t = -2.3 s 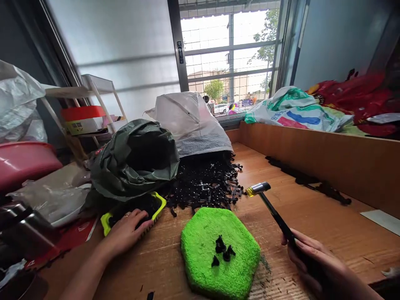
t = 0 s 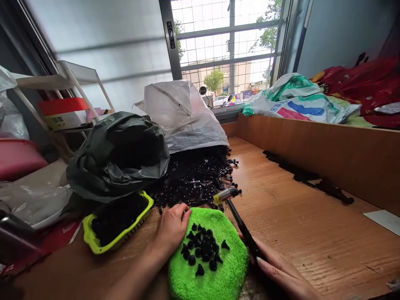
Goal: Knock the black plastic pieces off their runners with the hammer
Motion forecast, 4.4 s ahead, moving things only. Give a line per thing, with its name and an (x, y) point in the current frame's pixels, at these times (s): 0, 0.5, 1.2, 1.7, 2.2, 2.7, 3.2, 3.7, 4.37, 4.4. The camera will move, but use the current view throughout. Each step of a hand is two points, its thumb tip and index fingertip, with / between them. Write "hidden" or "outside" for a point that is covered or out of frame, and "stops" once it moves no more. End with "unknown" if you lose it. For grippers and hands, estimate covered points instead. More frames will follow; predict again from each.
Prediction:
green fuzzy hexagonal pad: (208, 252) (207, 266) (206, 277) (210, 294) (207, 272) stops
black plastic runner with pieces: hidden hidden hidden hidden hidden hidden (161, 228) outside (123, 277) (123, 277)
left hand: (190, 211)/(191, 218) (175, 236)/(175, 247) (192, 247)/(190, 223) outside/(177, 253) (178, 209)/(189, 189) (185, 187)/(190, 183) (164, 236)/(162, 225) (122, 274)/(133, 281) (183, 262)/(185, 268) (182, 261)/(184, 267)
right hand: (262, 258)/(246, 237) (255, 261)/(239, 238) (255, 256)/(240, 235) (253, 257)/(240, 239) (256, 254)/(238, 238) (258, 252)/(240, 235) (255, 252)/(239, 236) (254, 253)/(240, 235) (258, 253)/(244, 235) (258, 253)/(244, 235)

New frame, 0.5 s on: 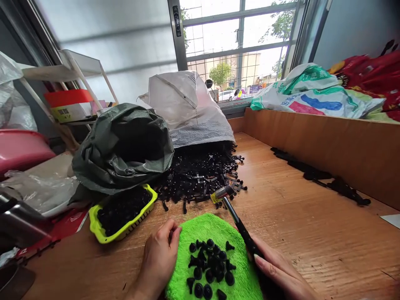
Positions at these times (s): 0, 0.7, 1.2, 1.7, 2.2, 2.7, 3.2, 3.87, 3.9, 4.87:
small hammer with yellow tip and black handle: (241, 226) (250, 223) (253, 229) (249, 224) stops
green fuzzy hexagonal pad: (211, 262) (210, 272) (214, 289) (210, 266) stops
black plastic runner with pieces: hidden hidden hidden hidden hidden (165, 222) (120, 289) (127, 266) stops
left hand: (178, 229)/(178, 240) (196, 241)/(193, 218) outside/(180, 246) (181, 204)/(193, 183) (188, 182)/(194, 178) (167, 229)/(165, 218) (126, 264)/(136, 270) (186, 256)/(188, 261) (185, 255)/(187, 260) (185, 220)/(187, 229)
right hand: (260, 259)/(244, 234) (261, 253)/(244, 231) (259, 254)/(245, 236) (262, 252)/(242, 234) (264, 250)/(245, 232) (261, 249)/(243, 232) stops

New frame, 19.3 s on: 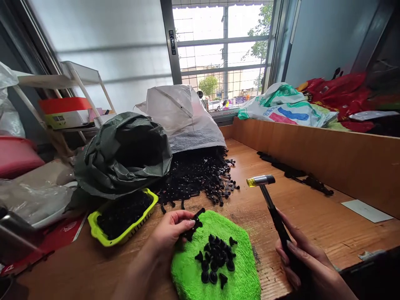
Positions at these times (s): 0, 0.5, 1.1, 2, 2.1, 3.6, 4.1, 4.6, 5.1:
small hammer with yellow tip and black handle: (275, 216) (275, 217) hidden hidden hidden (245, 244) (245, 241) (245, 238) (267, 237)
black plastic runner with pieces: (193, 224) (204, 229) (203, 231) (202, 235) (203, 232) (203, 234) (203, 232) (203, 232) (212, 223)
left hand: (199, 225)/(197, 221) (206, 229)/(203, 224) (206, 231)/(203, 226) (206, 231)/(202, 225) (206, 229)/(202, 224) (209, 229)/(204, 225) (210, 230)/(204, 226) (210, 227)/(202, 224) (218, 226)/(210, 216)

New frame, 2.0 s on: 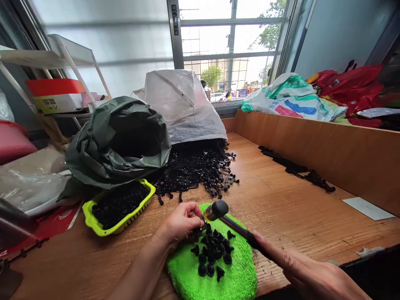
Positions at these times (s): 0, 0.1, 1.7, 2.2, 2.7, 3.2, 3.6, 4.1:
small hammer with yellow tip and black handle: hidden hidden (244, 239) (245, 236) (245, 233) (267, 232) (263, 242) hidden
black plastic runner with pieces: (200, 228) (202, 225) (201, 227) (201, 225) (201, 225) (211, 216) stops
left hand: (204, 224)/(201, 218) (205, 222)/(201, 217) (207, 222)/(202, 218) (208, 223)/(202, 219) (208, 220)/(201, 217) (218, 220)/(209, 209) (217, 221)/(207, 211) (219, 220)/(206, 210)

